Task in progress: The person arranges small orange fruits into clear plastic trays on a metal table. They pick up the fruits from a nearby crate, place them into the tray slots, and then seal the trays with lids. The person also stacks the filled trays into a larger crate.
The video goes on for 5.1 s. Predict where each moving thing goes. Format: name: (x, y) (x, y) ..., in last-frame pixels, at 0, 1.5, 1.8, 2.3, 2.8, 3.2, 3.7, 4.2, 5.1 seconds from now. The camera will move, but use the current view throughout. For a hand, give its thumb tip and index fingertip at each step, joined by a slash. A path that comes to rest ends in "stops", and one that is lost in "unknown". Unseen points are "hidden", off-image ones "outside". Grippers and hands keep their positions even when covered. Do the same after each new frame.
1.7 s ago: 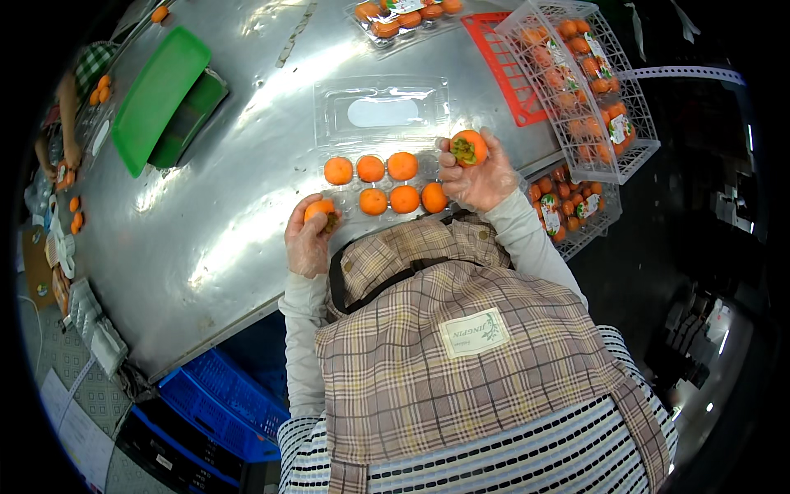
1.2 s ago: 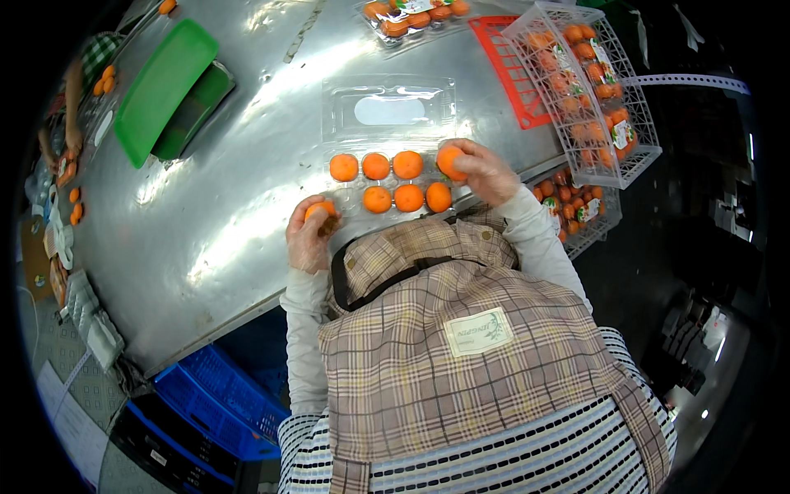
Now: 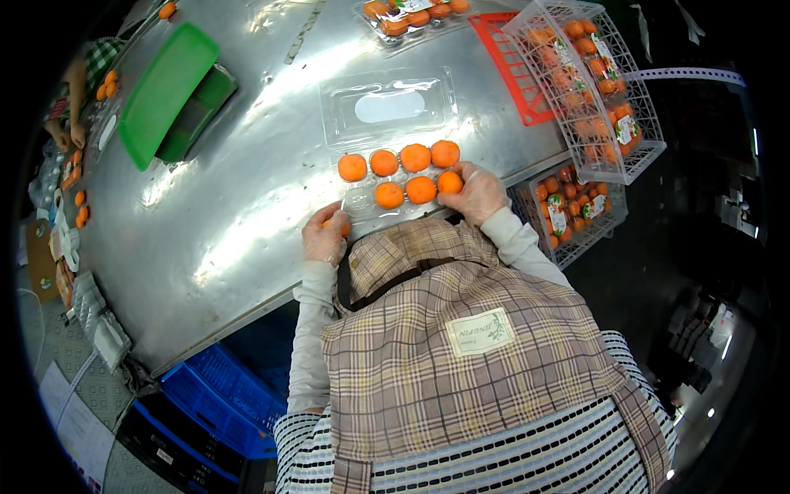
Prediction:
orange persimmon: (337, 226) (380, 221) (384, 217) (379, 215) (377, 197) (378, 200) (377, 200) (390, 193) (354, 199)
red-orange persimmon: (449, 183) (397, 190) (399, 186) (437, 180) (449, 180) (442, 180) (440, 182) (451, 183) (471, 169)
left hand: (343, 214)/(341, 206) (373, 185)/(404, 185) (378, 182)/(399, 183) (374, 188)/(391, 180) (364, 186)/(380, 172) (368, 191)/(381, 173) (370, 193)/(381, 172) (401, 212)/(390, 169) (364, 199)/(361, 179)
right hand: (442, 196)/(455, 173) (428, 178)/(419, 165) (415, 209)/(410, 161) (456, 183)/(424, 175) (471, 180)/(435, 172) (462, 178)/(434, 164) (456, 175)/(431, 164) (464, 166)/(436, 166) (465, 180)/(466, 146)

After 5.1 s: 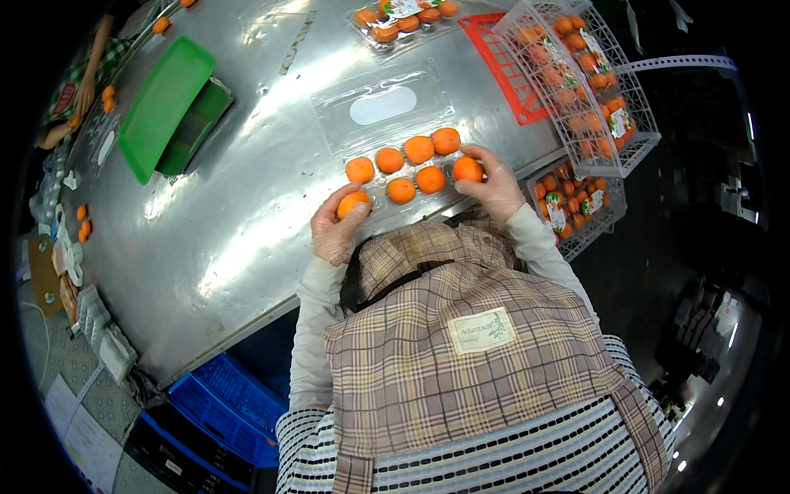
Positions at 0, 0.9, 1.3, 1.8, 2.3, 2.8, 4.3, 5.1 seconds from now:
orange persimmon: (353, 205) (366, 205) (399, 217) (416, 197) (435, 179) (449, 156) (479, 122) (483, 122)
red-orange persimmon: (468, 170) (457, 171) (437, 138) stops
orange persimmon: (359, 170) (359, 170) (359, 170) (359, 170) (359, 170) (359, 170) (359, 170) (345, 160)
left hand: (363, 205)/(359, 185) (378, 223)/(361, 178) (394, 227)/(386, 170) (411, 199)/(411, 173) (413, 169)/(427, 156) (435, 171)/(430, 153) (318, 209)/(321, 214) (335, 190)/(329, 163)
right hand: (462, 181)/(462, 148) (453, 183)/(451, 152) (403, 242)/(382, 200) (420, 214)/(395, 185) (440, 189)/(408, 167) (455, 161)/(435, 149) (472, 132)/(477, 108) (453, 125)/(459, 92)

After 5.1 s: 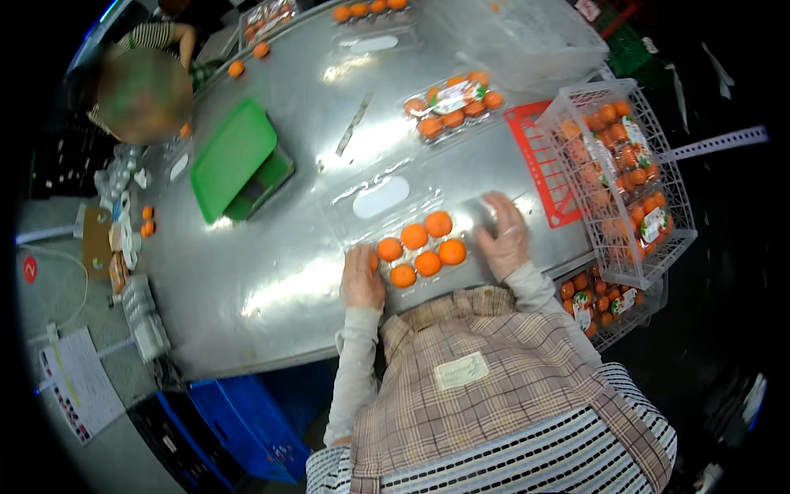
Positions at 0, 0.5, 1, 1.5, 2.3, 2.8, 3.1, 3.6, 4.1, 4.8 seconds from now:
orange persimmon: (372, 261) (377, 272) (367, 276) (420, 303) (403, 282) (413, 277) (411, 275) (405, 279) (403, 279) (376, 303)
left hand: (371, 269)/(369, 245) (380, 276)/(378, 256) (372, 270)/(361, 257) (393, 266)/(416, 247) (425, 285)/(390, 237) (432, 285)/(408, 245) (425, 280)/(407, 241) (414, 275)/(410, 242) (424, 286)/(402, 248) (373, 290)/(357, 278)
right hand: (483, 229)/(492, 198) (478, 238)/(485, 208) (463, 246)/(469, 213) (416, 304)/(401, 268) (436, 246)/(418, 242) (435, 246)/(408, 253) (422, 275)/(409, 251) (418, 290)/(411, 244) (426, 261)/(408, 254) (406, 295)/(386, 273)

